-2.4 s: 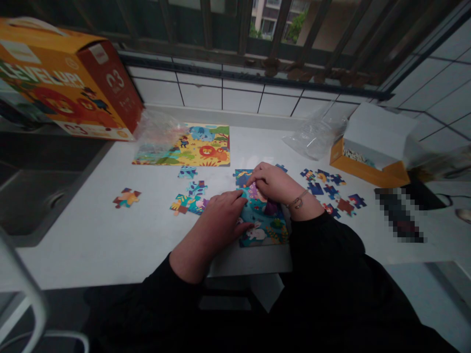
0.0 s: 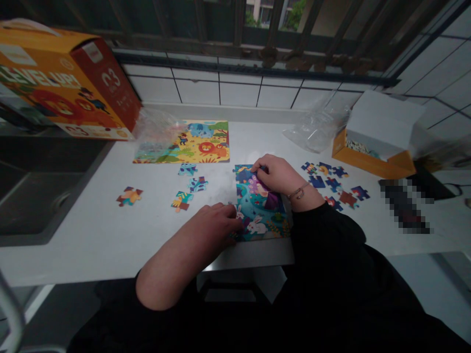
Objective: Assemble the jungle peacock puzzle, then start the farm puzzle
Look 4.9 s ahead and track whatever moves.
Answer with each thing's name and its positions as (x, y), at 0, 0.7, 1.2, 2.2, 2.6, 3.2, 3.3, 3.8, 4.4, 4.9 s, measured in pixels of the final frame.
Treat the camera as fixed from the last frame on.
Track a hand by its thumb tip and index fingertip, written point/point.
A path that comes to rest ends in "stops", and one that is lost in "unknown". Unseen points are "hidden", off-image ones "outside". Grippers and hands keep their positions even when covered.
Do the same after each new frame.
teal puzzle piece with yellow flower: (182, 201) (182, 201) (182, 201) (182, 201) (182, 201) (182, 201) (182, 201) (182, 201) (183, 203) (177, 211)
blue leaf puzzle piece with brown patch: (199, 183) (199, 183) (201, 188) (207, 197) (210, 215) (210, 216) (206, 210) stops
orange and brown puzzle piece: (130, 196) (130, 196) (130, 196) (130, 196) (130, 196) (130, 196) (130, 196) (130, 197) (135, 196) (139, 196)
left hand: (229, 236)/(240, 232) (228, 234)/(236, 231) (218, 206)/(217, 201) (202, 203)/(207, 190) (206, 223)/(214, 210) (203, 224)/(212, 211) (200, 218)/(208, 206) (135, 201)/(123, 195) (172, 201)/(165, 196) (169, 219)/(175, 214)
right hand: (259, 171)/(252, 174) (258, 171)/(252, 175) (263, 168)/(257, 169) (266, 166)/(260, 167) (266, 167)/(259, 168) (265, 167)/(259, 169) (266, 168)/(259, 169) (265, 168)/(259, 169) (270, 162)/(264, 162) (288, 165)/(281, 164)

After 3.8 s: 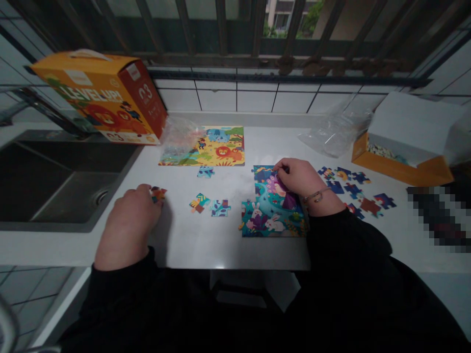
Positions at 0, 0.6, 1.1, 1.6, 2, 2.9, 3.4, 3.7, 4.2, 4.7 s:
teal puzzle piece with yellow flower: (199, 203) (202, 202) (196, 209) (193, 209) (234, 237) (238, 227) stops
blue leaf puzzle piece with brown patch: (220, 208) (220, 208) (220, 208) (220, 208) (220, 208) (220, 208) (220, 208) (220, 208) (209, 187) (210, 189)
orange and brown puzzle piece: (157, 194) (162, 194) (167, 194) stops
left hand: (160, 198)/(150, 193) (192, 200)/(186, 195) (188, 216)/(194, 212) (191, 217)/(188, 214) (224, 243)/(232, 224) (238, 231)/(241, 227) (239, 220)/(237, 224) (239, 227)/(240, 226) (214, 196)/(211, 186) (215, 197)/(210, 185)
right hand: (280, 171)/(274, 172) (286, 165)/(279, 165) (305, 169)/(297, 168) (299, 171)/(292, 170) (297, 171)/(290, 171) (294, 174)/(288, 174) stops

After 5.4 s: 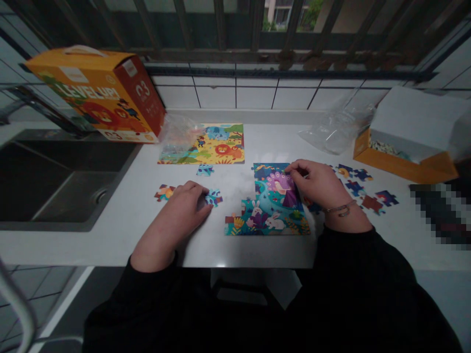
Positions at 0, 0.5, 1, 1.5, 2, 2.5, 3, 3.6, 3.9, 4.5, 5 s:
blue leaf puzzle piece with brown patch: (213, 198) (215, 200) (216, 202) (213, 215) (218, 226) stops
light blue leafy corner puzzle piece: (205, 170) (205, 170) (205, 170) (205, 170) (205, 170) (205, 170) (205, 170) (205, 170) (205, 170) (204, 191) (199, 201)
left hand: (208, 204)/(208, 194) (207, 206)/(210, 196) (211, 205)/(204, 204) (214, 213)/(213, 214) (213, 219)/(210, 227) (221, 221)/(219, 214) (225, 224)/(225, 222) (220, 226)/(226, 227) (226, 210)/(220, 217) (199, 196)/(201, 189) (201, 208)/(201, 195)

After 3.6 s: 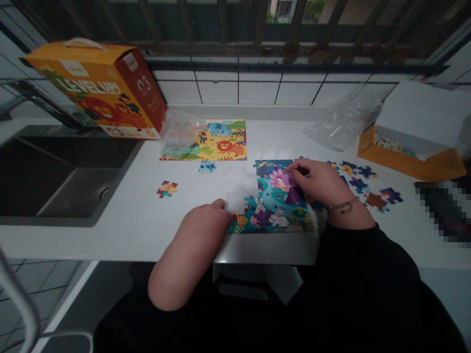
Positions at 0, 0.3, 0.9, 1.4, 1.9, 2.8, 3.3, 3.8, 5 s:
light blue leafy corner puzzle piece: (208, 167) (208, 167) (206, 187) (201, 198) (201, 213) (202, 224) (207, 223) hidden hidden
mostly brown puzzle piece: hidden hidden hidden hidden hidden hidden (341, 226) (339, 221) (312, 188)
left hand: (222, 222)/(228, 224) (228, 206)/(222, 213) (201, 192)/(203, 185) (203, 204)/(203, 191) (203, 207)/(192, 215) (203, 221)/(198, 219) (214, 216)/(208, 211) (235, 223)/(244, 208) (261, 190)/(257, 183)
right hand: (293, 173)/(287, 174) (293, 173)/(286, 174) (294, 173)/(287, 174) (294, 173)/(287, 174) (293, 174)/(286, 175) (310, 167)/(303, 166) (397, 193)/(397, 198) (347, 235)/(350, 220) (318, 184)/(316, 197)

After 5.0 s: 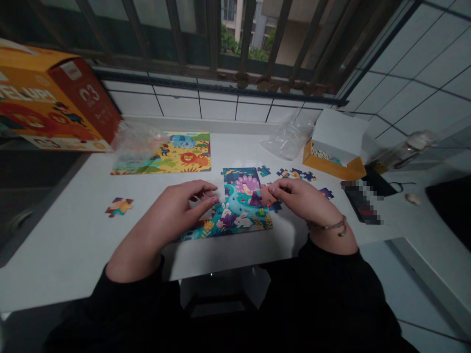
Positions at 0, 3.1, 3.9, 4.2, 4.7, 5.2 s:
mostly brown puzzle piece: (267, 194) (190, 199) (214, 196) (213, 196) (186, 207) (172, 212)
dark multicolored puzzle piece: hidden (248, 190) (217, 208) (217, 209) (228, 204) (229, 205)
left hand: (219, 201)/(217, 194) (189, 199)/(185, 199) (213, 198)/(208, 197) (212, 197)/(208, 197) (187, 207)/(181, 206) (170, 212)/(163, 211)
right hand: (269, 191)/(269, 202) (249, 198)/(250, 185) (219, 214)/(227, 204) (219, 215)/(226, 203) (225, 206)/(236, 201) (232, 204)/(236, 201)

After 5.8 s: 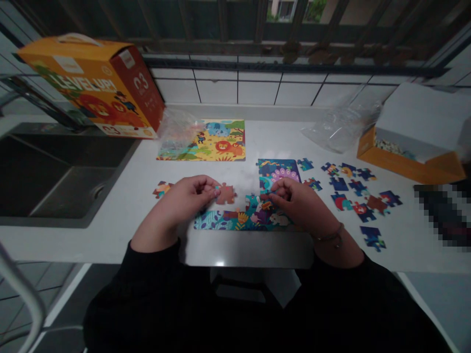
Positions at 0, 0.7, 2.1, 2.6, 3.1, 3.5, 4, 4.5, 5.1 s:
mostly brown puzzle piece: (225, 194) (268, 214) stops
dark multicolored puzzle piece: (266, 196) (286, 191) hidden hidden hidden hidden (286, 193) stops
red and teal puzzle piece: (341, 202) (341, 202) (265, 202) (232, 202) (204, 201) stops
red and blue puzzle piece: (363, 211) (363, 211) (363, 211) (363, 211) (363, 211) (363, 211) (363, 211) (364, 202) (363, 201)
left hand: (223, 195)/(220, 195) (260, 213)/(260, 211) (258, 197)/(254, 198) unknown
right hand: (269, 196)/(274, 195) (288, 184)/(292, 186) (267, 199)/(267, 200) (267, 225)/(262, 211) (266, 223)/(263, 213) (266, 222)/(263, 211) (288, 203)/(288, 195) (356, 205)/(364, 202) (349, 205)/(361, 199)

